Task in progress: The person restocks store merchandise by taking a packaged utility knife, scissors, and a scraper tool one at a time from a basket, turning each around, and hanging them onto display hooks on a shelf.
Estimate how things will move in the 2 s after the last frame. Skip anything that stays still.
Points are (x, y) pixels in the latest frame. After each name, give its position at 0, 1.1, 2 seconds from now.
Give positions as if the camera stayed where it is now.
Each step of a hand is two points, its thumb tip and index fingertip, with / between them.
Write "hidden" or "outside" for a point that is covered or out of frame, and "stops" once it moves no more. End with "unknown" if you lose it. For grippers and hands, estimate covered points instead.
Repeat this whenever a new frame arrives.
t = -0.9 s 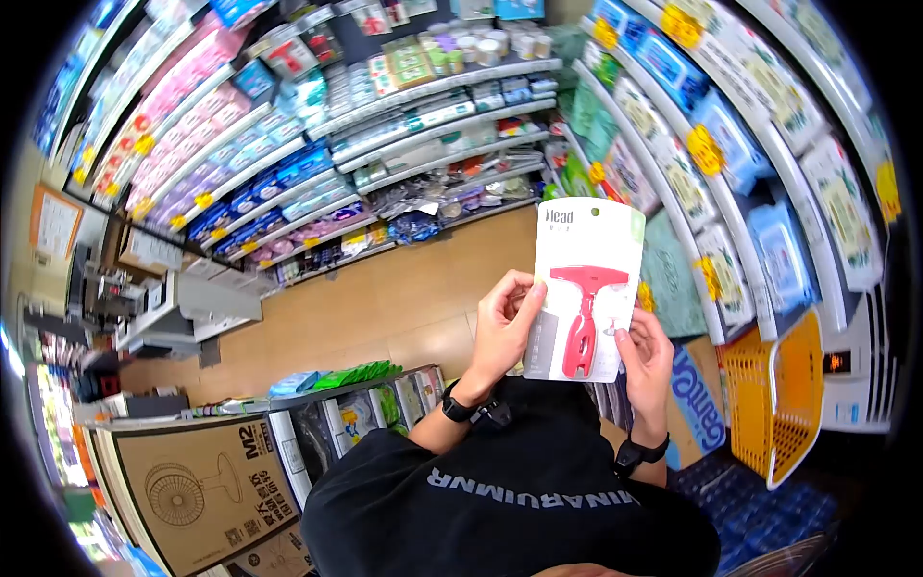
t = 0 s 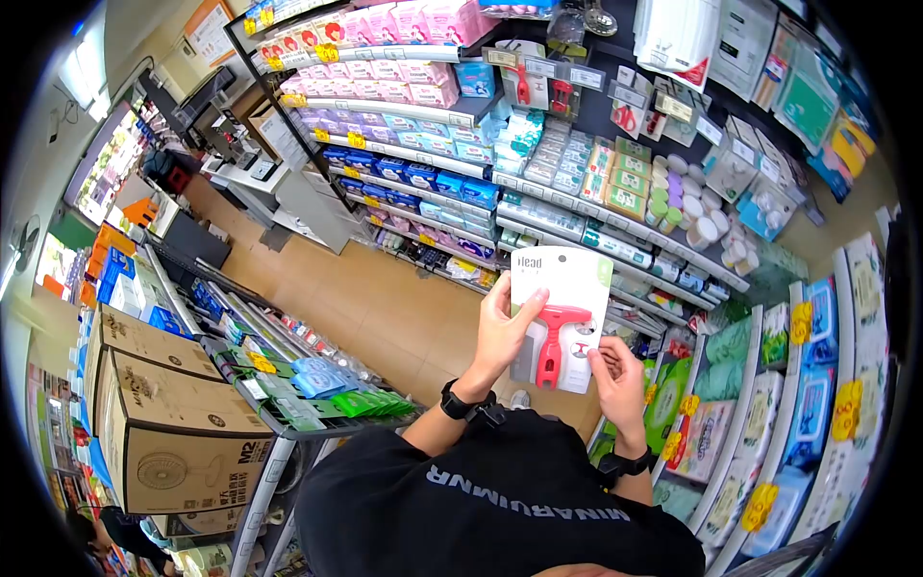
packaged red scraper tool: (558, 319) (502, 138) (509, 98)
left hand: (542, 292)/(538, 276) (497, 103)/(488, 109) (504, 77)/(494, 70)
right hand: (591, 353)/(590, 348) (529, 156)/(531, 161) (531, 114)/(535, 118)

